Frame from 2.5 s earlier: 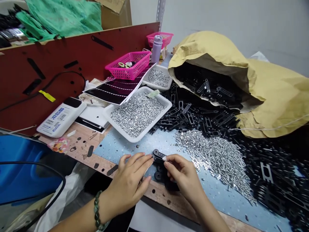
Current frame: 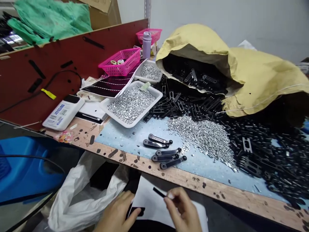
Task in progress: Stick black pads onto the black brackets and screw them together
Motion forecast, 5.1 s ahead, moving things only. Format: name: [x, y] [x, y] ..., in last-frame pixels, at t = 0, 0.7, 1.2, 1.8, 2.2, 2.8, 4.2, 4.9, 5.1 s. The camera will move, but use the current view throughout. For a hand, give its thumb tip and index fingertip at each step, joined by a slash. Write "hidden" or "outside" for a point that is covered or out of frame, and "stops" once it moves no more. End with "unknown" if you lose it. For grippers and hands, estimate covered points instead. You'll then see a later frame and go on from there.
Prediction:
black bracket assembly: [155, 144] [155, 144] [155, 144] [155, 144] [155, 144] [166, 145] hidden hidden hidden
black bracket assembly: [172, 162] [172, 162] [172, 162] [172, 162] [172, 162] [175, 153] hidden hidden hidden
black adhesive pad strip: [160, 192] [155, 137] [155, 137] [157, 138] [157, 138] [164, 139] hidden hidden hidden
black slotted bracket: hidden hidden hidden hidden hidden hidden hidden [176, 117] [181, 144]
right hand: [166, 194]/[168, 196] [159, 135]/[159, 139] [159, 135]/[159, 140] [161, 136]/[162, 138] [165, 137]/[168, 132] [161, 163]/[161, 145] [176, 115]/[173, 107] [206, 129]/[204, 121] [269, 139]/[276, 134]

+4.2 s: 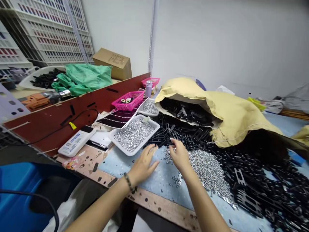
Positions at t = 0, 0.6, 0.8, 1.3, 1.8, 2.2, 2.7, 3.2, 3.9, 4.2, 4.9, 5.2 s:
black slotted bracket: hidden [170, 147] [177, 174] [187, 168] [180, 178] [167, 171] [167, 175] [175, 185] [171, 189] [172, 195] [168, 189] [168, 189]
small black connector link: hidden hidden hidden [256, 163] [190, 179] [177, 168] [178, 174] [180, 186] [177, 190] [181, 199] stops
small black connector link: hidden hidden hidden hidden hidden hidden hidden hidden hidden hidden [215, 143] [208, 144]
left hand: [156, 160]/[157, 146] [176, 148]/[173, 146] [186, 173]/[180, 174] [199, 171]/[191, 173] [188, 182]/[186, 184] [175, 172]/[169, 181] [172, 175]/[172, 177] [179, 187]/[182, 189] [175, 187]/[176, 190] [170, 191]/[179, 190] [176, 147]/[175, 151] [173, 153]/[170, 156]
right hand: [172, 145]/[169, 138] [199, 159]/[196, 151] [257, 171]/[263, 166] [250, 160]/[250, 158] [192, 181]/[192, 181] [195, 187]/[193, 179] [192, 194]/[190, 189] [185, 192]/[181, 189] [182, 195]/[179, 199] [186, 160]/[184, 156] [210, 146]/[208, 145] [205, 146]/[202, 143]

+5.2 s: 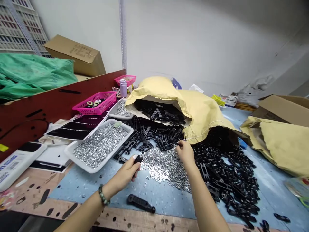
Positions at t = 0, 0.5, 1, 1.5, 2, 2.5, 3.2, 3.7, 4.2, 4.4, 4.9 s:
black slotted bracket: [140, 202] [140, 202] [140, 202] [140, 202] [140, 202] [140, 202] [140, 202] [140, 202] [137, 203] [133, 202] [131, 201]
black slotted bracket: [137, 162] [146, 170] [137, 173] [139, 186] [135, 187] [136, 190] stops
black slotted bracket: [124, 160] [124, 160] [124, 160] [124, 160] [124, 160] [129, 166] [150, 161] [146, 167] [133, 178] [137, 181] [138, 181]
small black connector link: [179, 144] [153, 170] [147, 171] [145, 191] [146, 195] stops
small black connector link: hidden hidden hidden hidden hidden [181, 142] [156, 165] [153, 166] [143, 177] [146, 184] [146, 184]
left hand: [143, 162]/[142, 165] [153, 174]/[149, 174] [141, 174]/[141, 175] [140, 189]/[147, 186] [136, 190]/[141, 188] [132, 169]/[134, 164] [152, 161]/[153, 162] [152, 170]/[152, 171] [138, 183]/[138, 178] [138, 189]/[139, 186] [138, 191]/[140, 187]
right hand: [177, 146]/[174, 144] [159, 173]/[152, 169] [152, 183]/[152, 181] [150, 195]/[144, 192] [138, 169]/[137, 161] [181, 146]/[178, 142] [156, 166]/[152, 154] [154, 168]/[152, 166] [148, 212]/[148, 200] [146, 208]/[140, 205] [144, 211]/[142, 212]

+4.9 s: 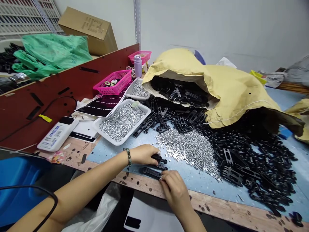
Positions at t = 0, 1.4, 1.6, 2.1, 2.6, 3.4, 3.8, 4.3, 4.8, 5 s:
black slotted bracket: [156, 157] [162, 162] [159, 159] stops
black slotted bracket: hidden hidden [162, 125] [170, 113] [185, 123] [180, 135] [175, 137] [160, 135] [166, 154] [165, 153]
small black connector link: [164, 161] [168, 166] stops
small black connector link: hidden hidden hidden hidden hidden [180, 141] [176, 144] [166, 138] [170, 160] [167, 159]
flat black bracket piece: hidden hidden hidden [175, 127] [210, 133] hidden hidden hidden hidden hidden
left hand: [157, 165]/[158, 162] [159, 161]/[164, 160] [155, 137]/[158, 136] [165, 132]/[164, 122] [177, 129]/[174, 133] [175, 143]/[171, 144] [174, 148]/[171, 144] [162, 140]/[161, 142] [165, 157]/[166, 160] [163, 154]/[166, 157]
right hand: [163, 182]/[161, 182] [162, 129]/[165, 120] [163, 129]/[162, 124] [179, 128]/[179, 125] [213, 128]/[214, 131] [177, 143]/[175, 140] [177, 146]/[175, 143] [168, 155]/[168, 156] [174, 162]/[172, 159] [170, 162]/[166, 160]

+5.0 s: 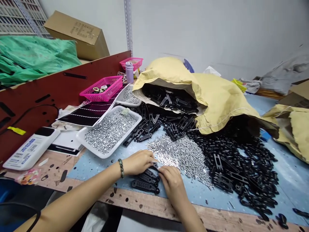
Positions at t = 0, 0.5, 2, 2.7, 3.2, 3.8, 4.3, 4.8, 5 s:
black slotted bracket: hidden [147, 136] [159, 148] [153, 150] [157, 165] [157, 166] [156, 166] stops
small black connector link: hidden hidden [167, 147] [162, 150] [161, 168] [160, 170] stops
left hand: [155, 164]/[158, 167] [144, 139]/[146, 138] [164, 150]/[160, 151] [156, 152]/[157, 153] [158, 165]/[160, 167] [157, 164]/[160, 167] [156, 163]/[158, 166] stops
right hand: [162, 173]/[158, 171] [154, 140]/[150, 136] [168, 146]/[165, 146] [162, 165]/[158, 164] [166, 170]/[161, 168] [166, 174]/[161, 172] [165, 173]/[161, 171] stops

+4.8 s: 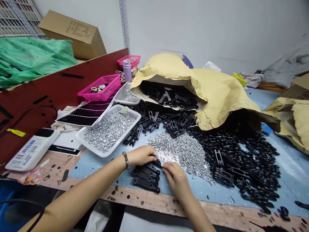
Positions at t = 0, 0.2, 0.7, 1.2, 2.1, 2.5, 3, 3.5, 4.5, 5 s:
left hand: [157, 160]/[159, 163] [155, 161]/[157, 164] [153, 160]/[154, 163] [153, 160]/[154, 162] [185, 141]/[188, 140] [183, 139]/[185, 140] [150, 164]/[151, 167] [149, 160]/[153, 158] [178, 139]/[179, 140] [150, 174]/[152, 179]
right hand: [166, 169]/[161, 168] [164, 170]/[159, 169] [158, 165]/[157, 165] [174, 160]/[172, 155] [196, 153]/[191, 149] [192, 154]/[187, 153] [182, 152]/[179, 153] [172, 158]/[170, 156] [166, 165]/[164, 166] [176, 159]/[172, 153]

